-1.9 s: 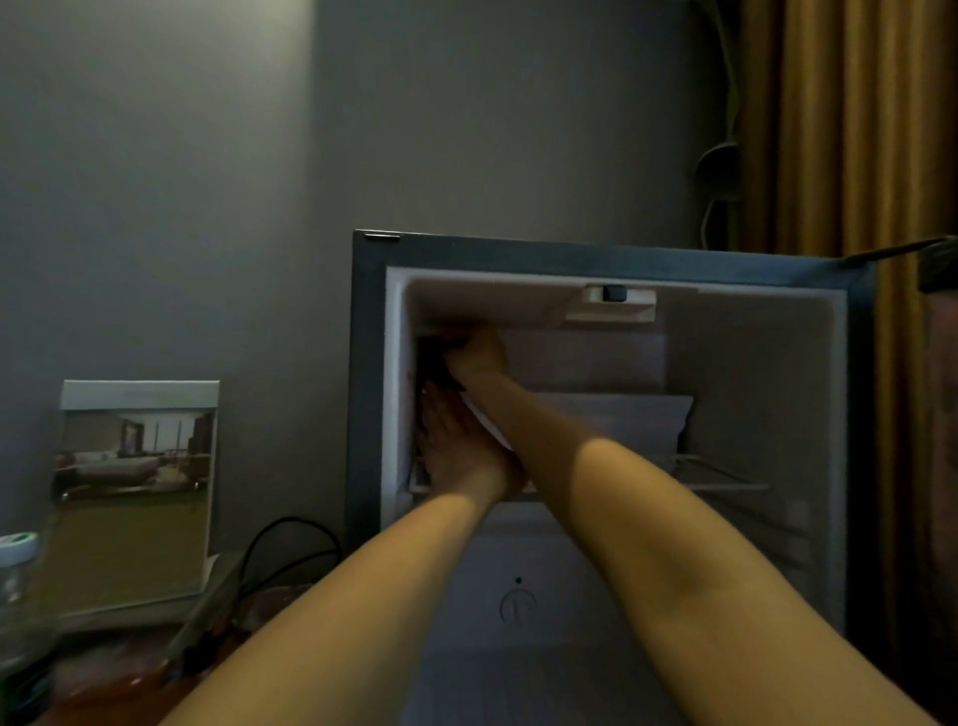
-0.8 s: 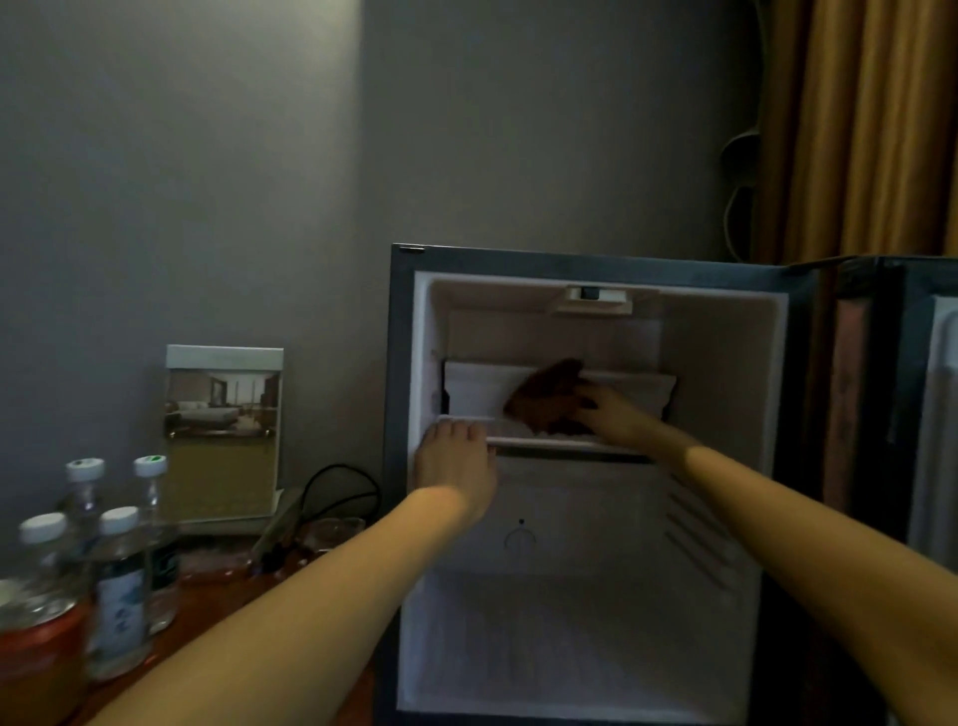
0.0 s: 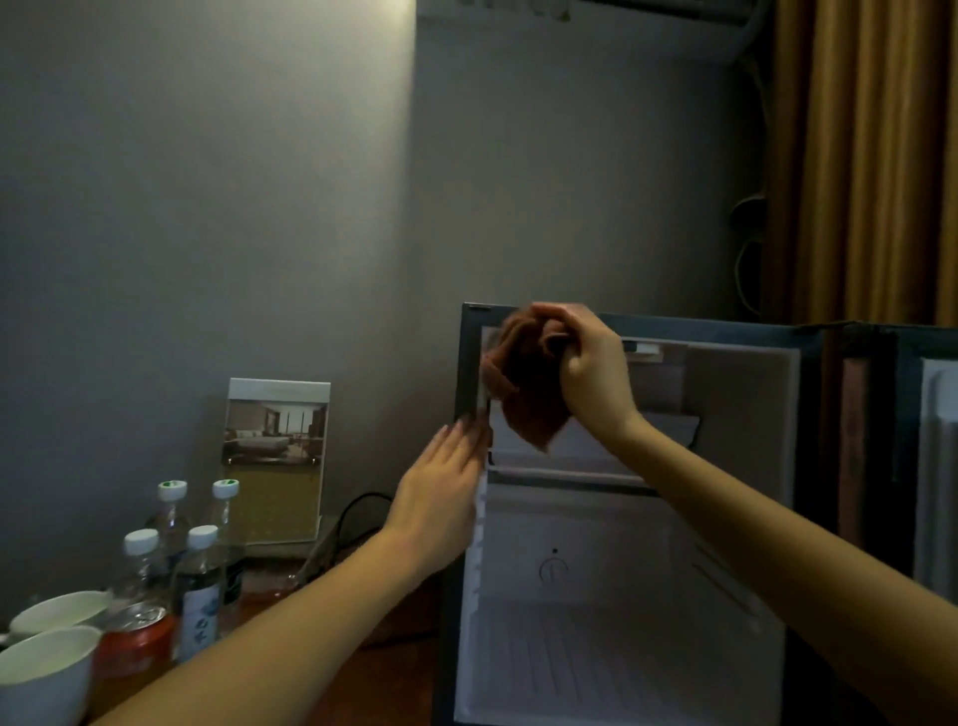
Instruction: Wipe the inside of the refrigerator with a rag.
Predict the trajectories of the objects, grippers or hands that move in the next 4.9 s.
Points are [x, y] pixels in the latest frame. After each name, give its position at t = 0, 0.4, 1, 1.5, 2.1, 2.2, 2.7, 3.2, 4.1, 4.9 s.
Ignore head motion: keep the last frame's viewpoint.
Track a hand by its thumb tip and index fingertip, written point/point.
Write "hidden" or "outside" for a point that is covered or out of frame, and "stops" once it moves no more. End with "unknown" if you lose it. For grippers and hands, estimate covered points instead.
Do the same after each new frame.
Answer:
brown rag: [528, 376] [479, 400] [448, 409] [448, 467] outside outside [517, 306] [502, 344] [609, 348] [714, 464]
left hand: [482, 492]/[492, 418] [405, 433]/[387, 361] [419, 393]/[420, 377] [424, 463]/[422, 428] outside/[409, 700] outside/[417, 713] [464, 369]/[463, 346] [485, 374]/[481, 308] [599, 392]/[595, 311] [660, 497]/[656, 415]
right hand: [557, 338]/[537, 313] [486, 310]/[477, 299] [457, 404]/[464, 345] [458, 471]/[444, 418] outside outside [523, 291]/[519, 275] [530, 352]/[520, 298] [624, 368]/[631, 309] [709, 496]/[724, 445]

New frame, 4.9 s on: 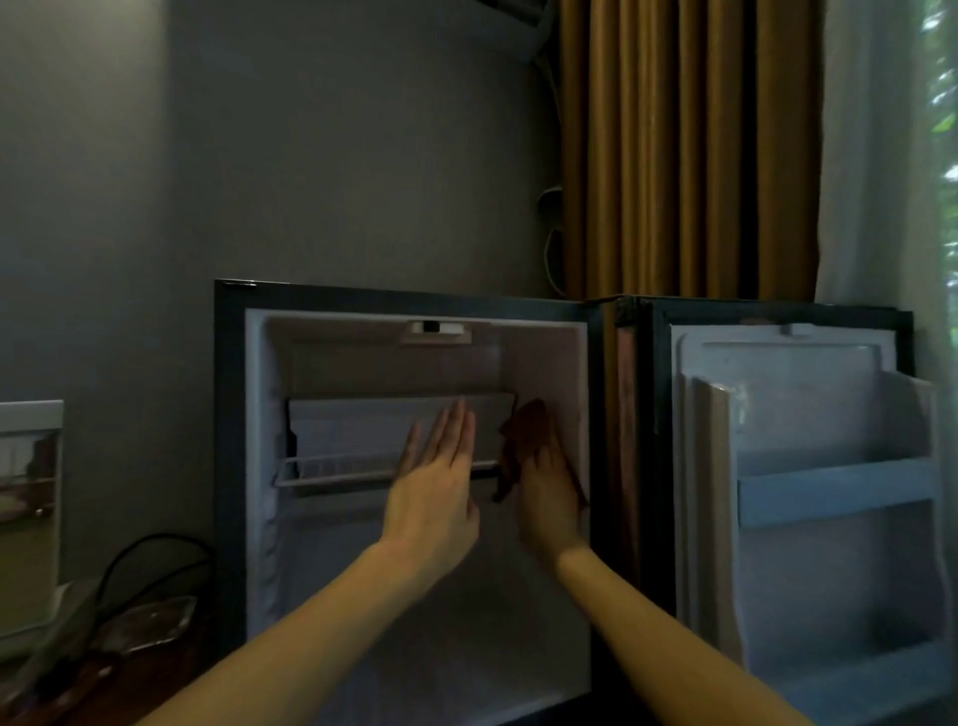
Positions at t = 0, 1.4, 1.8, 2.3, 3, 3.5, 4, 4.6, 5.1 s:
brown rag: [525, 439] [564, 366] [562, 460] [567, 385] [567, 678] [526, 653] [343, 725] [492, 604] [338, 640]
left hand: [471, 483]/[462, 398] [499, 445]/[496, 413] [500, 455]/[501, 426] [497, 481]/[498, 436] [489, 590]/[492, 508] outside/[363, 666] outside/[324, 676] [334, 696]/[306, 638] [316, 661]/[294, 616]
right hand: [523, 470]/[533, 419] [552, 412]/[577, 357] [545, 473]/[544, 439] [562, 426]/[579, 365] outside/[590, 655] [537, 702]/[541, 625] outside/[327, 694] [469, 612]/[480, 585] [335, 656]/[324, 632]

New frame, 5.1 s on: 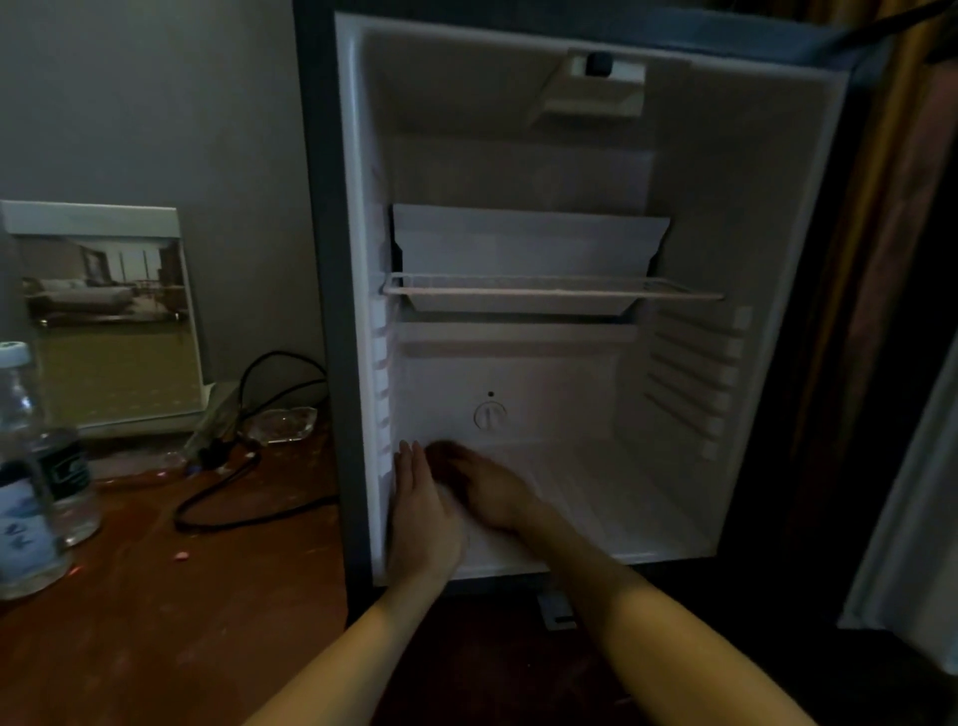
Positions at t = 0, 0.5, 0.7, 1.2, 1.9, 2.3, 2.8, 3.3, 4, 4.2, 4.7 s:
brown rag: [446, 464] [422, 532] [481, 587] [649, 465] [655, 393] [677, 400] [664, 343] [696, 499] [889, 572] [920, 583] outside
mini fridge door with blue shelf rails: [921, 442] [921, 442] [921, 442] [921, 442] [921, 442] [921, 442] [921, 442] [921, 442] [921, 442] outside outside
left hand: [428, 478]/[406, 436] [437, 512]/[448, 483] [452, 526]/[465, 494] [637, 472]/[625, 408] [662, 378]/[643, 352] [689, 404]/[675, 360] [667, 336]/[658, 307] [687, 491]/[714, 457] [865, 522]/[918, 491] [905, 524]/[942, 490] outside
right hand: [444, 477]/[432, 455] [446, 537]/[425, 510] [471, 552]/[438, 541] [667, 430]/[648, 433] [703, 477]/[756, 451] [681, 472]/[750, 455] [704, 487]/[758, 455] [654, 484]/[720, 452] outside outside outside

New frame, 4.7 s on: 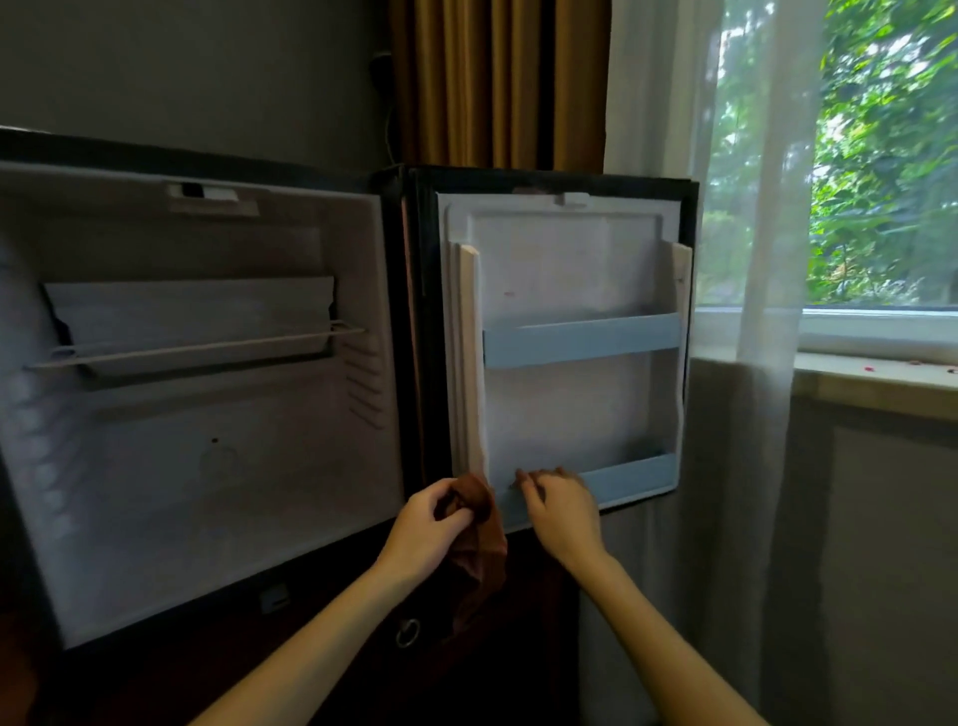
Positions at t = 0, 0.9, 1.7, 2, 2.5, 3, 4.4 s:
brown rag: [474, 542] [468, 530] [511, 519] [537, 519] [678, 519] [557, 521] [583, 455]
mini fridge door with blue shelf rails: [561, 359] [603, 367] [575, 359] [573, 356] [569, 358] [577, 356] [591, 358]
left hand: [476, 503]/[485, 485] [444, 540]/[465, 452] [484, 534]/[490, 449] [478, 542]/[489, 461] [496, 538]/[500, 506] [512, 535]/[524, 497] [529, 539]/[519, 499]
right hand: [520, 470]/[522, 483] [489, 511]/[492, 508] [510, 524]/[497, 483] [545, 521]/[538, 495] [683, 517]/[652, 484] [551, 526]/[551, 486] [624, 478]/[581, 473]

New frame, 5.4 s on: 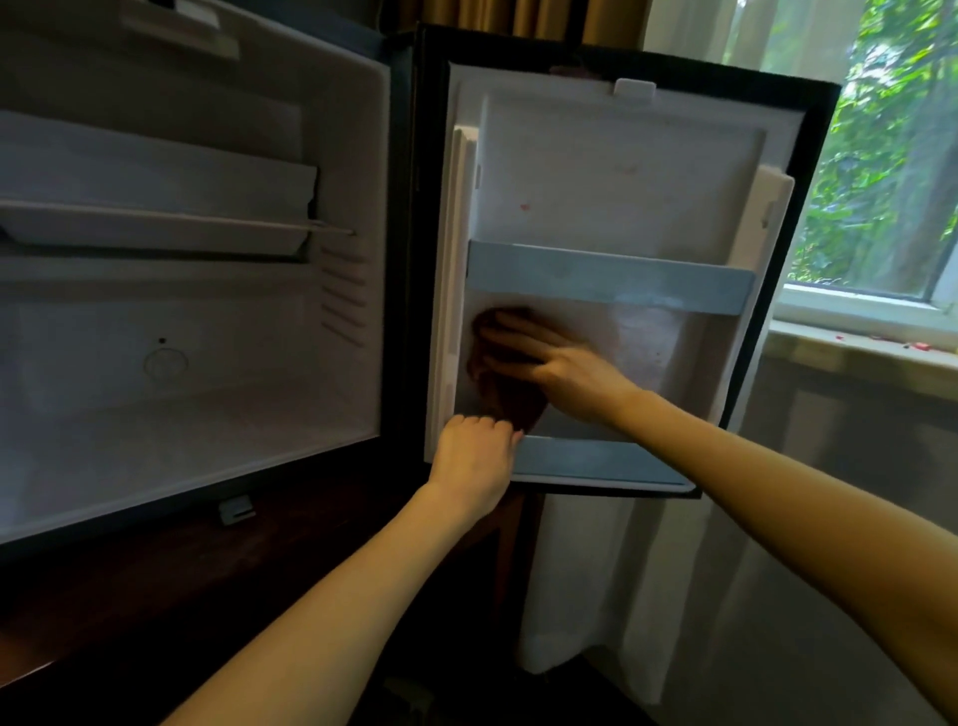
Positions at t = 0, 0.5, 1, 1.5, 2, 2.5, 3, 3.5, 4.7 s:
brown rag: [507, 368] [595, 358] [624, 386] [519, 344] [556, 355] [640, 416] [486, 386] [644, 404] [643, 424]
left hand: [510, 452]/[495, 467] [524, 420]/[503, 429] [524, 421]/[497, 435] [526, 420]/[501, 429] [532, 425]/[501, 429] [532, 442]/[507, 434] [528, 453]/[507, 420] [529, 454]/[503, 439] [524, 456]/[501, 433]
right hand: [521, 375]/[488, 361] [605, 364]/[584, 333] [658, 423]/[620, 366] [549, 383]/[517, 309] [588, 393]/[547, 341] [654, 429]/[617, 413] [491, 388]/[477, 398] [672, 436]/[634, 417] [662, 448]/[640, 448]

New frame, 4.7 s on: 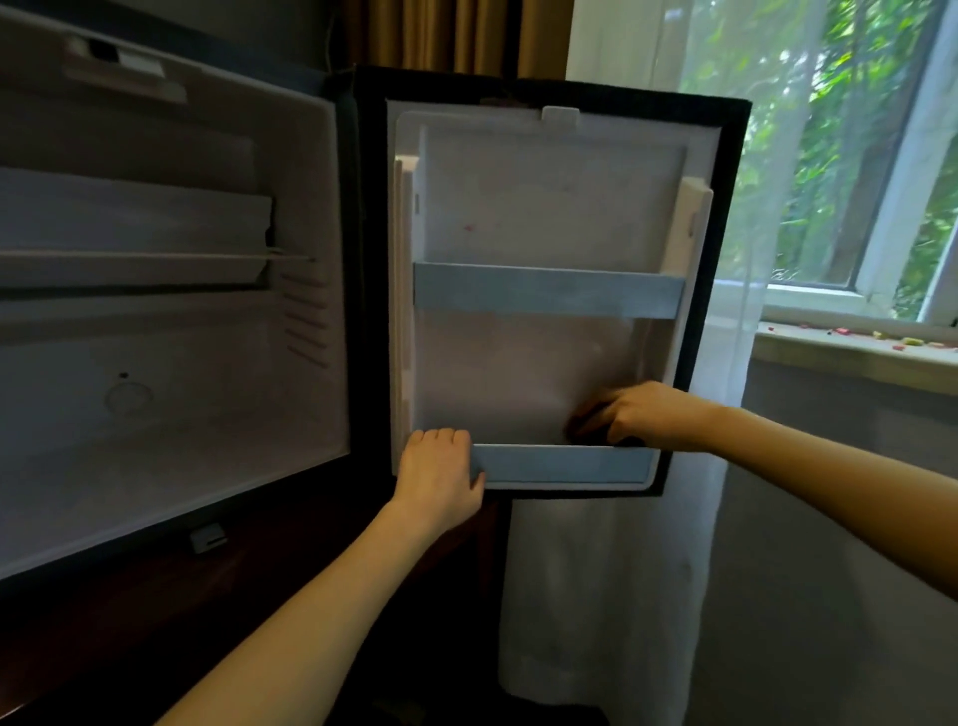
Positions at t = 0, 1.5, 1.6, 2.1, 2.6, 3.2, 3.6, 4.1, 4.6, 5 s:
brown rag: [597, 421] [637, 306] [620, 302] [512, 246] [453, 169] [460, 170] [532, 236] [471, 218] [538, 187] [606, 207]
left hand: [487, 460]/[466, 440] [483, 320]/[465, 271] [492, 312]/[469, 273] [491, 324]/[465, 282] [486, 324]/[465, 281] [488, 294]/[467, 253] [486, 297]/[466, 260] [488, 293]/[466, 251] [496, 302]/[468, 261] [498, 295]/[469, 262]
right hand: [614, 442]/[596, 443] [652, 296]/[629, 264] [627, 284]/[622, 274] [503, 234]/[523, 213] [452, 195]/[442, 163] [472, 195]/[440, 186] [544, 250]/[519, 259] [480, 230]/[460, 241] [545, 199]/[519, 180] [620, 233]/[593, 197]

